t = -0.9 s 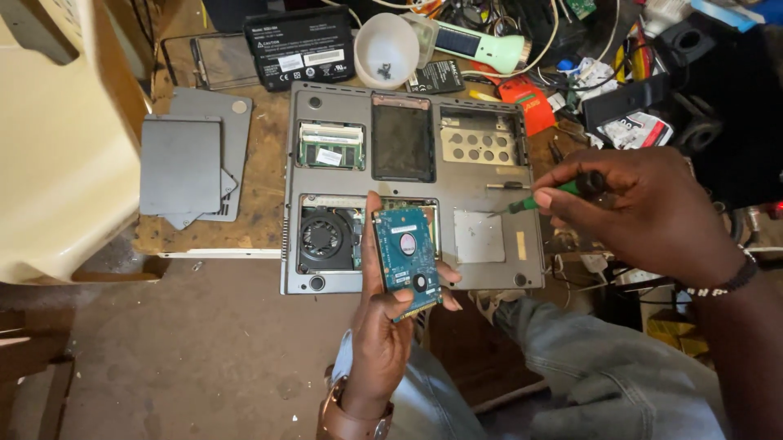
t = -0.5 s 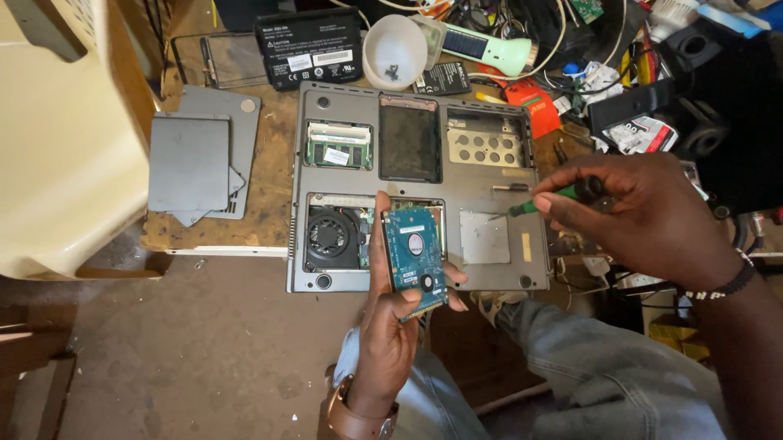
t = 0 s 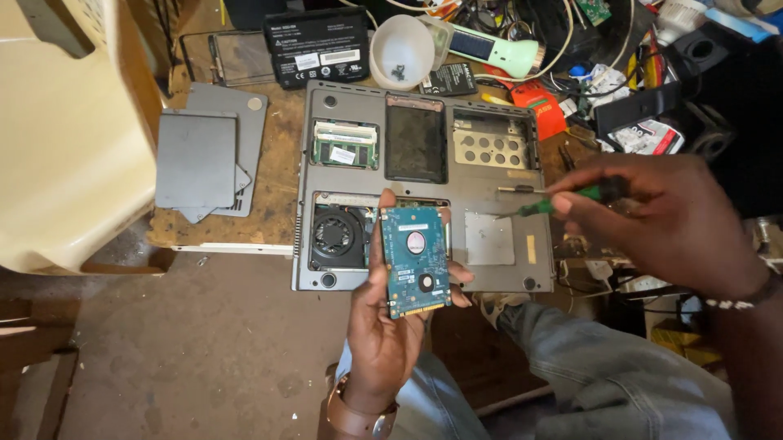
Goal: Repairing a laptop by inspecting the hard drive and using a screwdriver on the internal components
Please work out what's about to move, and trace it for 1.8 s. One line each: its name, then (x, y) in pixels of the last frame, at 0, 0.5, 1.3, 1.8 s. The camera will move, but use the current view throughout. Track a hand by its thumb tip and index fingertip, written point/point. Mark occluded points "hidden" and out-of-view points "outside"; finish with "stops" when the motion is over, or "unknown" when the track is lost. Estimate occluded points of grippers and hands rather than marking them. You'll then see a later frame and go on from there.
hard drive with teal circuit board: (415, 259) (427, 270) (432, 274) (431, 276)
green-handled screwdriver: (563, 202) (563, 262) (538, 281) (605, 238)
left hand: (381, 269)/(386, 200) (353, 262)/(414, 198) (356, 257)/(423, 201) (348, 263)/(421, 201)
right hand: (557, 202)/(551, 195) (559, 287)/(552, 252) (531, 296)/(526, 267) (607, 240)/(600, 216)

